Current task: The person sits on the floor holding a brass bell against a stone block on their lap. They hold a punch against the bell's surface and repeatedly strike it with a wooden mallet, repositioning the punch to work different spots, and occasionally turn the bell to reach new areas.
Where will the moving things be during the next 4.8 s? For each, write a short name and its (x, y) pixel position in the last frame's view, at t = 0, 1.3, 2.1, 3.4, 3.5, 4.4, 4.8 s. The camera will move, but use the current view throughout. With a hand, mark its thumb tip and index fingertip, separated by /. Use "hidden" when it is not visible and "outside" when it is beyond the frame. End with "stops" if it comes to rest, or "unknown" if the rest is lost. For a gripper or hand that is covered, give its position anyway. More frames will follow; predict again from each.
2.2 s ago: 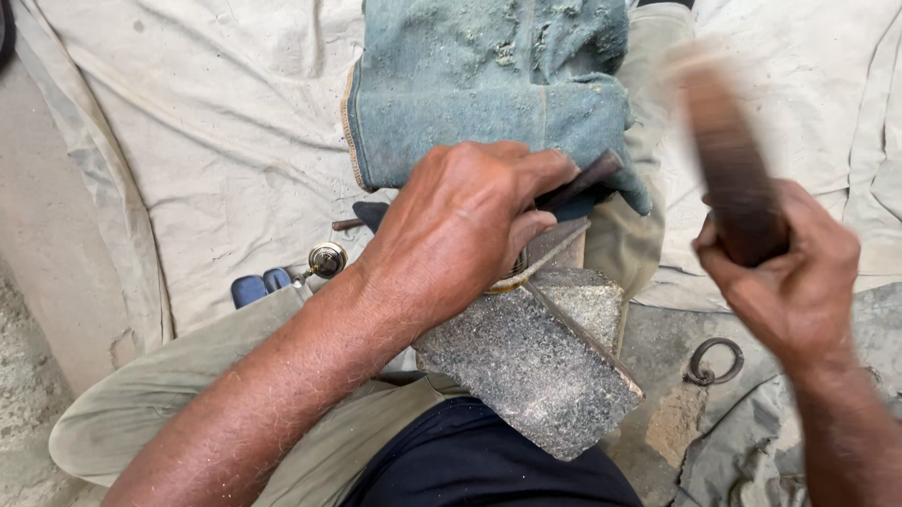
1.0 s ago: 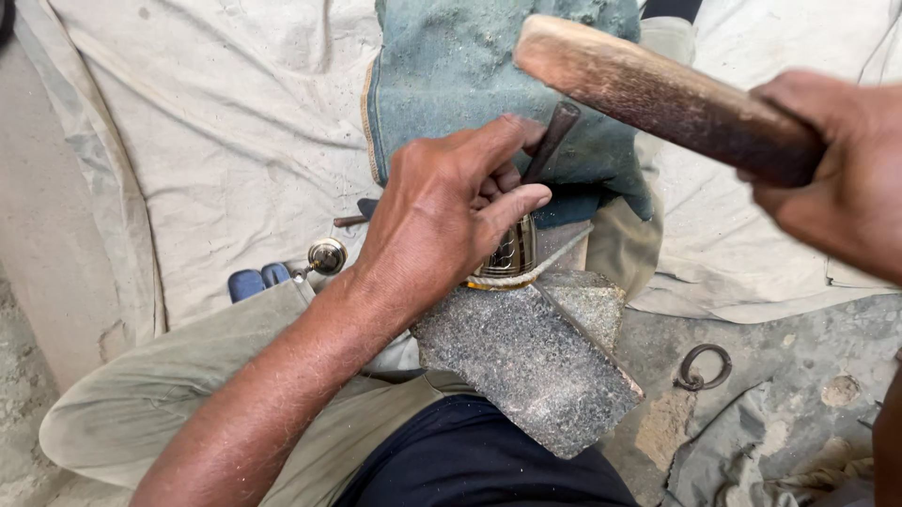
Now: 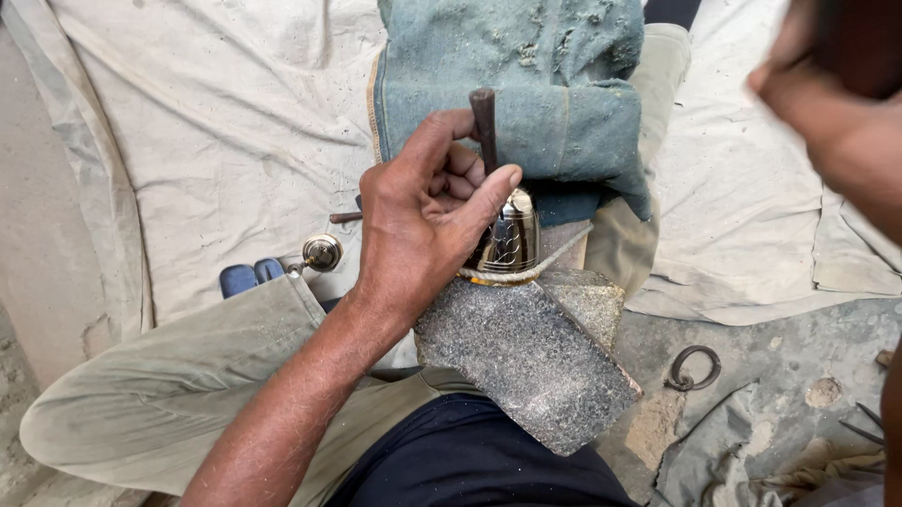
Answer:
wooden mallet stick: (860, 45) (764, 102) (650, 113) (697, 253) (793, 292) (612, 457) (612, 457)
dark steel punch: (488, 144) (472, 160) (523, 164) (565, 254) (567, 250) (448, 281) (454, 287)
engraved brass bell: (507, 234) (507, 234) (507, 234) hidden hidden (505, 248) (509, 255)
left hand: (512, 177)/(492, 132) (503, 188)/(469, 168) (534, 208)/(513, 155) (545, 278)/(571, 236) (544, 280)/(572, 236) (499, 318)/(485, 287) (476, 314)/(478, 295)
right hand: (746, 101)/(755, 83) (697, 183)/(730, 107) (767, 158)/(725, 110) (708, 277)/(717, 268) (701, 280)/(716, 275) (544, 264)/(558, 234) (496, 283)/(568, 219)

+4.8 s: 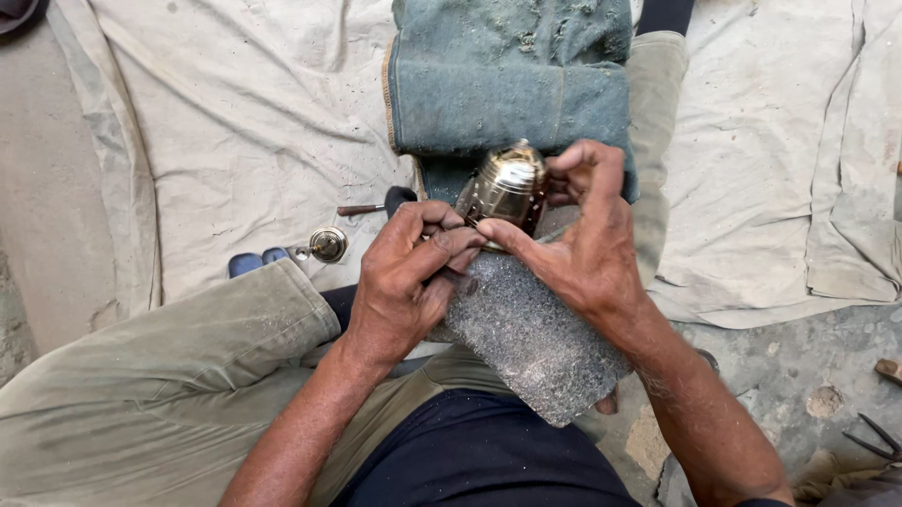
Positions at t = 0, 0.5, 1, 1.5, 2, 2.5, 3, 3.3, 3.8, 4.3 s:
wooden mallet stick: (606, 400) (606, 400) (629, 262) (748, 177) (674, 218) (747, 162) outside outside (808, 1) (781, 113)
dark steel punch: (454, 225) (427, 207) (553, 96) (592, 109) (605, 152) (576, 132) (512, 93) (471, 107) (514, 110) (567, 112)
left hand: (473, 255)/(475, 230) (415, 231)/(432, 192) (555, 142)/(560, 107) (566, 139)/(610, 81) (599, 129)/(602, 147) (554, 143)/(590, 113) (519, 134)/(516, 81) (496, 137)/(469, 104) (527, 155)/(514, 101) (556, 142)/(575, 94)
right hand: (493, 228)/(560, 164) (613, 238)/(619, 200) (620, 324)/(657, 275) (639, 251)/(661, 227) (633, 243)/(654, 230) (657, 225)/(676, 211) (695, 87)/(701, 41) (655, 31)/outside (725, 80)/(753, 36) (682, 193)/(698, 161)

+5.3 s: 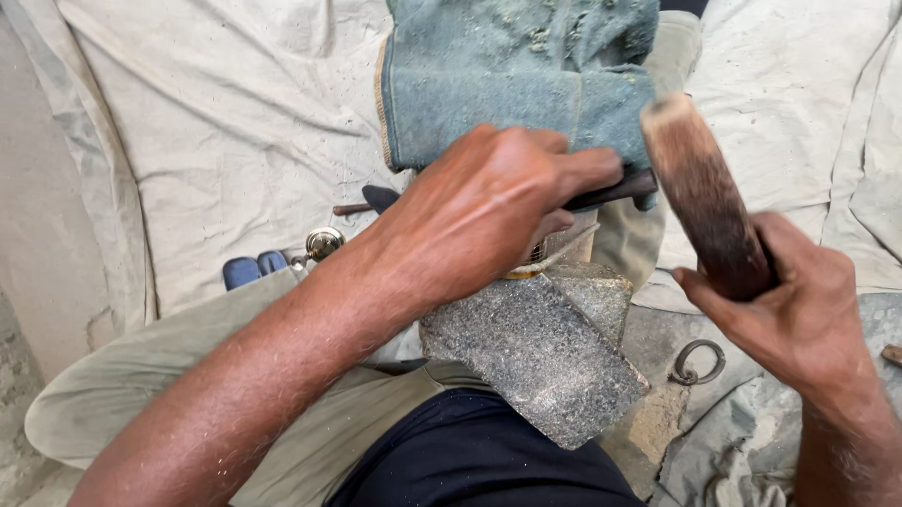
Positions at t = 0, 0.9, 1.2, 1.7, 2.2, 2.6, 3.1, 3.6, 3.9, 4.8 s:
wooden mallet stick: (708, 197) (765, 37) (658, 112) (806, 129) (716, 191) (698, 286) (837, 191) (706, 103) (724, 96) (828, 150)
dark steel punch: (603, 193) (487, 186) (487, 193) (575, 161) (617, 197) (616, 250) (571, 187) (521, 192) (493, 206) (587, 190)
left hand: (566, 223)/(601, 185) (514, 211)/(484, 175) (520, 211)/(487, 182) (569, 209)/(570, 141) (587, 221)/(617, 181) (588, 225)/(605, 230) (562, 230)/(571, 168) (540, 224)/(519, 177) (527, 224)/(497, 195) (582, 230)/(586, 173)
right hand: (692, 271)/(723, 248) (701, 141)/(701, 79) (715, 115)/(700, 42) (732, 175)/(755, 122) (696, 274)/(717, 263) (653, 319)/(676, 310) (730, 267)/(764, 214) (720, 185)/(715, 107) (756, 168)/(734, 110) (741, 217)/(764, 183)

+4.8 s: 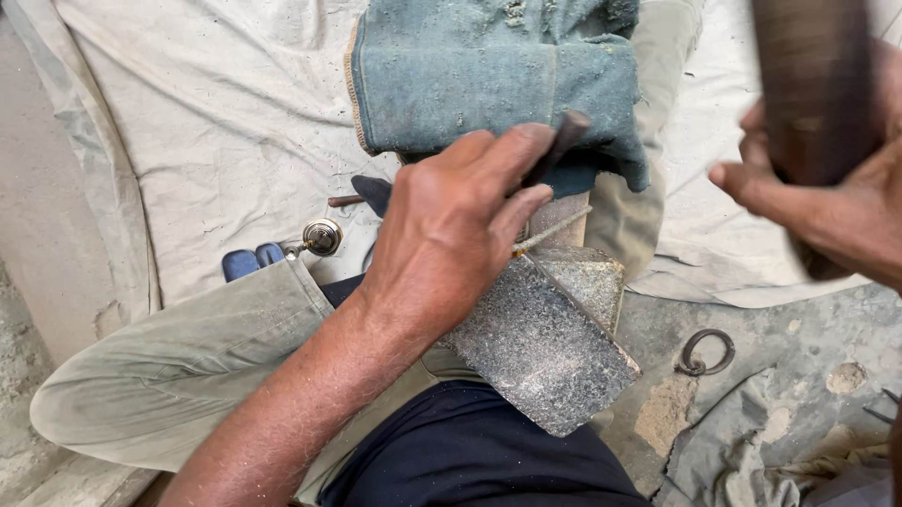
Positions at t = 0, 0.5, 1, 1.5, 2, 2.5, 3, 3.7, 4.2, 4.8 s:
wooden mallet stick: (815, 106) (779, 257) (673, 289) (823, 159) (851, 257) (719, 184) (814, 198) (762, 134) (679, 129) (661, 98)
dark steel punch: (550, 155) (602, 201) (600, 254) (521, 177) (514, 177) (572, 163) (563, 103) (591, 116) (582, 121) (544, 124)
left hand: (547, 199)/(546, 136) (550, 187)/(601, 170) (561, 213)/(583, 219) (532, 210)/(514, 155) (536, 204)/(510, 168) (570, 196)/(571, 147) (560, 156)/(563, 90) (570, 157)/(604, 88) (566, 164)/(586, 92) (542, 171)/(540, 110)
right hand: (726, 185)/(748, 146) (672, 290)/(685, 289) (634, 306)/(656, 291) (731, 248)/(765, 200) (815, 166)/(822, 199) (732, 267)/(760, 209) (755, 236)/(809, 155) (678, 206)/(693, 175) (688, 210)/(697, 185) (718, 147)/(713, 122)

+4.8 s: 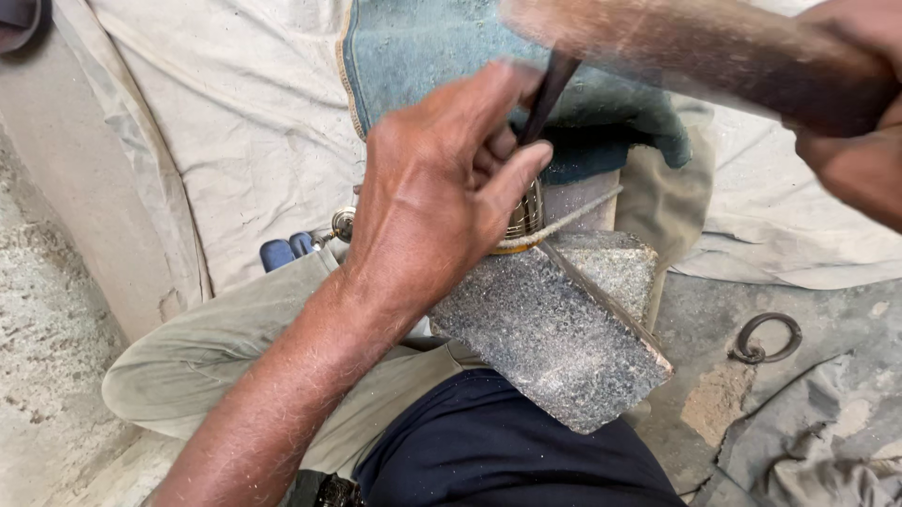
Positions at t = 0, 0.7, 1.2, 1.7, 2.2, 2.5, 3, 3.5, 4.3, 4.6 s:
wooden mallet stick: (705, 54) (642, 52) (620, 38) (837, 67) (831, 196) (878, 263) (739, 253) (719, 85) outside (869, 185)
dark steel punch: (544, 101) (516, 139) (502, 159) (422, 137) (562, 170) (551, 171) (564, 218) (484, 140) (389, 144) (502, 149)
left hand: (547, 155)/(537, 86) (537, 169)/(510, 126) (527, 181)/(497, 148) (457, 179)/(429, 123) (527, 207)/(571, 127) (530, 180)/(587, 124) (529, 188)/(537, 198) (482, 181)/(474, 121) (430, 190)/(395, 140) (493, 203)/(486, 131)
right hand: (777, 109)/(770, 78) (793, 97)/(742, 24) (797, 104)/(779, 46) (740, 192)/(767, 144) (679, 264)/(707, 252) (702, 256)/(733, 249) (702, 244)/(733, 232) (770, 153)/(782, 107) (731, 20)/outside (786, 107)/(841, 20)

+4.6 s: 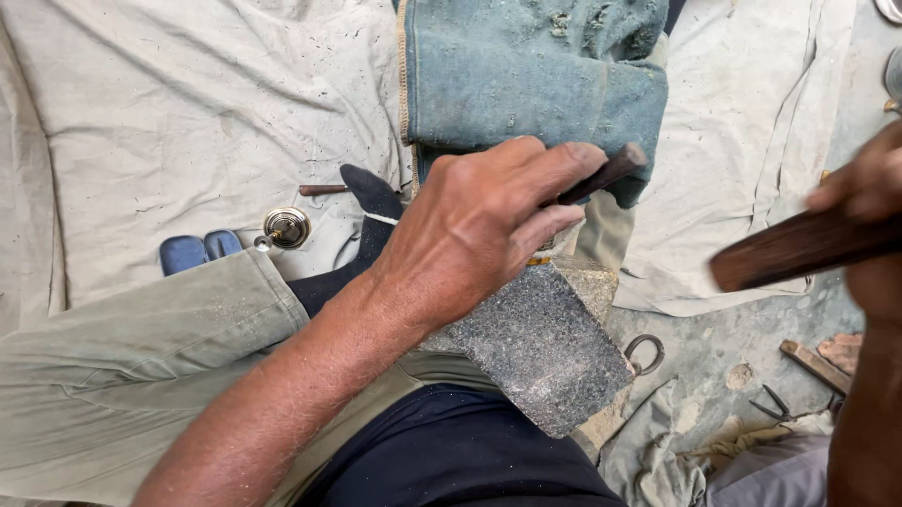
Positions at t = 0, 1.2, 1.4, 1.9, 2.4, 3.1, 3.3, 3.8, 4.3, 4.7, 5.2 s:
wooden mallet stick: (810, 242) (770, 314) (666, 267) (869, 105) (553, 52) outside (861, 150) (796, 253) (745, 182) (840, 16) (866, 4)
dark steel punch: (592, 180) (608, 147) (434, 103) (467, 153) (475, 155) (564, 146) (597, 152) (612, 201) (592, 177) (539, 127) (491, 142)
left hand: (567, 224)/(583, 163) (585, 175)/(631, 133) (461, 138)/(448, 102) (510, 175)/(481, 164) (518, 171)/(486, 176) (562, 196)/(563, 131) (573, 202)/(608, 123) (578, 193)/(649, 169) (567, 202)/(609, 158) (536, 181)/(536, 113) (519, 181)/(493, 144)
right hand: (765, 185)/(798, 137) (666, 292)/(685, 289) (629, 279)/(634, 264) (705, 188)/(759, 106) (696, 23)/outside (783, 177)/(830, 101) (721, 252)/(750, 221) (714, 265)/(743, 254) (737, 235)/(752, 213) (746, 116)/(747, 39) (792, 102)/(806, 48)

